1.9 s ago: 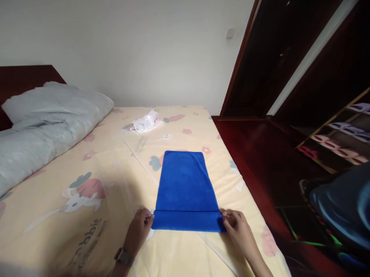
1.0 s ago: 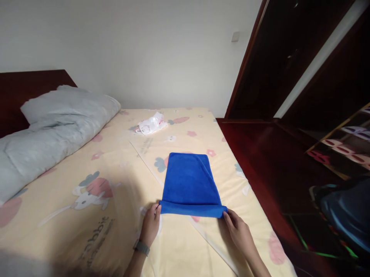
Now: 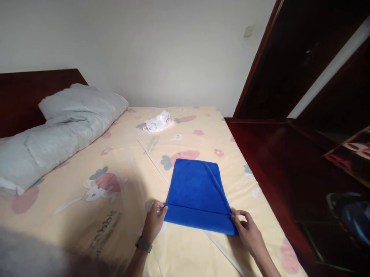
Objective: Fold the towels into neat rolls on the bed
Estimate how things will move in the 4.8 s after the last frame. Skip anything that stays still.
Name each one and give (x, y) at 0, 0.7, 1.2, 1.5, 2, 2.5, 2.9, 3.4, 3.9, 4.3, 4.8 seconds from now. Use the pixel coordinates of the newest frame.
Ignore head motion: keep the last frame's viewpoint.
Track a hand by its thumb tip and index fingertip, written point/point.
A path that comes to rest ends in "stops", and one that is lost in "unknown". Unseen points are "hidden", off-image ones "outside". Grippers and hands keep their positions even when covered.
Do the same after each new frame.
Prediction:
bright blue towel: (198, 196) (198, 196) (199, 195) (200, 199) (200, 202) (200, 205) (200, 197) (201, 208) (201, 206) (201, 210) (202, 201)
left hand: (167, 206)/(165, 208) (166, 221)/(171, 203) (168, 205)/(167, 212) (170, 209)/(164, 217) (169, 207)/(162, 210) (163, 225)/(174, 209) (171, 205)/(172, 209) (169, 206)/(164, 217) (173, 205)/(166, 209) (170, 211)/(173, 204) (172, 207)/(172, 195)
right hand: (233, 215)/(235, 217) (234, 224)/(231, 219) (236, 215)/(233, 217) (237, 215)/(236, 217) (234, 216)/(236, 216) (241, 242)/(233, 222) (238, 219)/(233, 215) (237, 218)/(236, 220) (234, 215)/(235, 214) (235, 226)/(238, 213) (235, 217)/(235, 210)

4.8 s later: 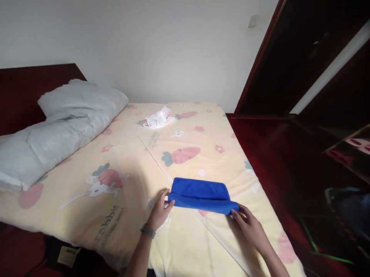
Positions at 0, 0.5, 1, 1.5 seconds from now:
left hand: (172, 203)/(172, 192) (173, 196)/(168, 204) (169, 212)/(178, 200) (176, 190)/(175, 191)
right hand: (233, 212)/(233, 205) (229, 206)/(233, 212) (231, 222)/(226, 208) (226, 199)/(229, 195)

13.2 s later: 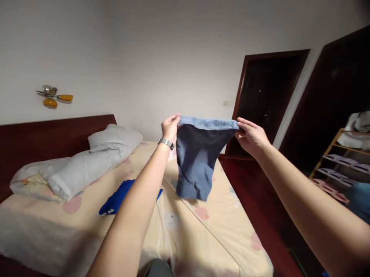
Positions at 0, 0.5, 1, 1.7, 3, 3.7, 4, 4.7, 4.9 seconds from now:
grey-blue towel with lettering: (199, 154) (199, 190) (200, 205) (201, 201) (200, 204) (201, 210) (201, 210) (202, 207) (202, 205)
left hand: (179, 118)/(180, 116) (180, 202)/(180, 202) (179, 229)/(180, 229) (182, 225)/(181, 226) (179, 225)/(178, 231) (175, 235)/(178, 229) (175, 240)/(184, 238) (178, 236)/(180, 233) (178, 231)/(180, 232)
right hand: (235, 124)/(236, 119) (226, 214)/(225, 211) (232, 237)/(229, 237) (228, 233)/(226, 234) (228, 236)/(227, 239) (231, 246)/(233, 249) (232, 243)/(231, 240) (235, 251)/(232, 244) (235, 245)/(234, 246)

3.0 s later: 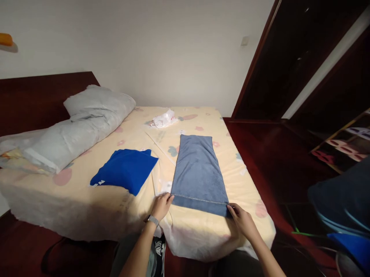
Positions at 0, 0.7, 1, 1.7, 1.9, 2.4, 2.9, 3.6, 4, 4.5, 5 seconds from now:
left hand: (172, 196)/(172, 201) (169, 205)/(172, 199) (169, 210)/(179, 208) (172, 206)/(175, 203) (172, 202)/(174, 201) (174, 198)/(174, 199) (171, 194)/(171, 190) (174, 194)/(173, 189) (168, 202)/(168, 200) (169, 202)/(167, 199) (169, 199)/(168, 206)
right hand: (228, 206)/(226, 206) (230, 214)/(231, 215) (231, 212)/(230, 208) (235, 220)/(231, 212) (235, 214)/(233, 212) (228, 211)/(230, 207) (229, 200)/(228, 202) (228, 201)/(231, 204) (227, 209)/(229, 211) (229, 210)/(230, 213) (226, 208)/(227, 211)

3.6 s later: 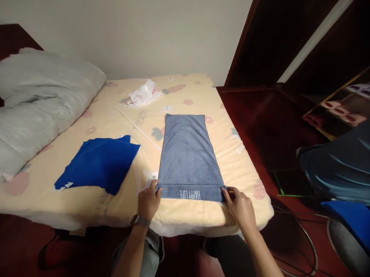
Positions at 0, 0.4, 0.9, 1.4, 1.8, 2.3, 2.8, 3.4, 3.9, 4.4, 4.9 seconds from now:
grey-blue towel with lettering: (188, 157) (189, 168) (188, 166) (187, 168) (189, 168) (188, 167) (188, 160) (187, 158) (187, 158) (188, 163) (187, 163)
left hand: (160, 188)/(158, 182) (152, 200)/(152, 197) (154, 199)/(153, 195) (154, 196)/(153, 204) (155, 199)/(157, 202) (157, 212)/(168, 199) (157, 191)/(158, 193) (158, 188)/(157, 189) (159, 186)/(156, 193) (157, 189)/(156, 187) (155, 203)/(164, 192)
right hand: (223, 189)/(226, 190) (222, 198)/(224, 199) (224, 199)/(225, 201) (220, 197)/(222, 198) (225, 198)/(228, 200) (220, 215)/(216, 201) (226, 194)/(226, 191) (223, 188)/(223, 186) (218, 184)/(223, 185) (223, 188)/(226, 190) (219, 204)/(214, 190)

